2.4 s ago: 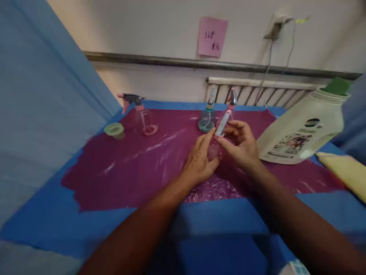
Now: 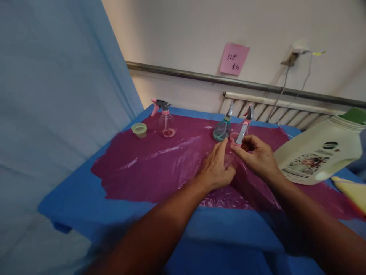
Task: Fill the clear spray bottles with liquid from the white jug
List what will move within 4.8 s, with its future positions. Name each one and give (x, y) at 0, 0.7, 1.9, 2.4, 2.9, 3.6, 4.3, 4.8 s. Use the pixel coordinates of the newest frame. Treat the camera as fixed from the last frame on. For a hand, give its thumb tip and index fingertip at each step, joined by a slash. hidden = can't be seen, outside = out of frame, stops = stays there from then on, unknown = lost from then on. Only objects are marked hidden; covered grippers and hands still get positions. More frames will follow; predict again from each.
clear pink spray bottle: (233, 154) (204, 125) stops
clear pink spray bottle: (167, 125) (167, 125) (167, 125) (167, 125) (168, 130) (241, 152) (230, 158) (230, 156)
grey and pink spray head with tube: (162, 105) (162, 105) (162, 105) (162, 105) (166, 112) (246, 121) (243, 133) (237, 135)
left hand: (232, 165)/(228, 139) (236, 166)/(234, 169) (240, 170)/(236, 173) (242, 175)/(241, 172) (240, 182)/(240, 174) (237, 162)/(228, 149) (236, 165)/(231, 143) (237, 164)/(231, 145)
right hand: (230, 146)/(236, 142) (205, 115)/(206, 113) unknown

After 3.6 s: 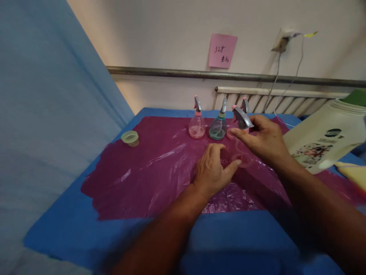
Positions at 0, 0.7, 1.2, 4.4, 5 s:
clear pink spray bottle: (241, 151) (230, 158) (230, 155) (229, 154) (223, 152)
grey and pink spray head with tube: (242, 118) (240, 131) (234, 134) (134, 184) (134, 184)
white jug with green spout: (326, 139) (326, 139) (326, 139) hidden (318, 140)
left hand: (237, 162)/(226, 149) (236, 165)/(229, 142) (238, 164)/(229, 143) (236, 166)/(223, 140) (229, 161)/(215, 138)
right hand: (230, 130)/(240, 128) (231, 145)/(239, 134) (232, 148)/(241, 123) unknown

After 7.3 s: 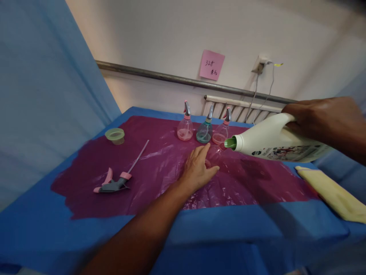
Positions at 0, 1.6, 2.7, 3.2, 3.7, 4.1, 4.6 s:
white jug with green spout: (280, 140) (282, 139) hidden (281, 138) (281, 139) (280, 139) (266, 148)

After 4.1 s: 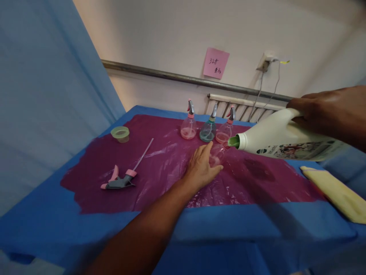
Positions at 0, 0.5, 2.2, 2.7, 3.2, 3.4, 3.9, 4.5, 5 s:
grey and pink spray head with tube: (121, 182) (121, 182) (121, 182) (117, 194) (226, 89) (275, 90) (238, 117) (220, 132) (219, 132)
white jug with green spout: (286, 137) (272, 146) (284, 139) stops
right hand: (296, 119)/(300, 118) (282, 130)/(283, 128) unknown

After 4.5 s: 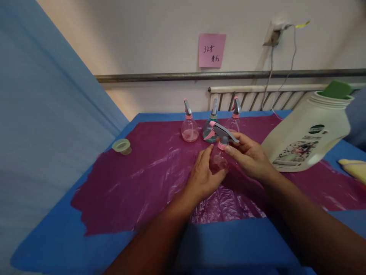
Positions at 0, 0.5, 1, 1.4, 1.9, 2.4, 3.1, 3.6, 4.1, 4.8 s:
left hand: (226, 169)/(214, 144) (225, 168)/(213, 145) (223, 170)/(212, 144) (221, 169)/(213, 145) (225, 170)/(211, 149) (226, 168)/(219, 141) stops
right hand: (222, 148)/(222, 137) (220, 147)/(218, 138) (222, 149)/(217, 140) (220, 148)/(217, 139) (216, 151)/(218, 139) (214, 150)/(219, 144) (226, 151)/(229, 133) (224, 150)/(236, 117) (221, 150)/(234, 118) (219, 151)/(232, 118)

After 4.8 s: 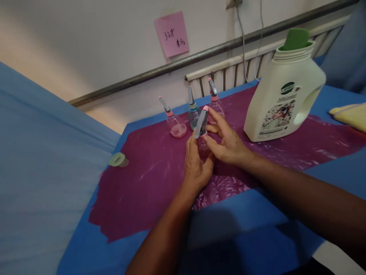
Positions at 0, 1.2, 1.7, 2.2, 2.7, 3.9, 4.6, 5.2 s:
clear pink spray bottle: (205, 148) (205, 148) (202, 148) (199, 147) (197, 145) (201, 148) stops
grey and pink spray head with tube: (201, 123) (201, 123) (199, 124) (195, 123) (190, 123) (194, 122) stops
right hand: (203, 140)/(205, 105) (201, 138)/(206, 106) (200, 137)/(205, 111) (196, 138)/(202, 115) (201, 133)/(203, 112) (217, 129)/(212, 126) (208, 152)/(205, 119) (210, 146)/(203, 122)

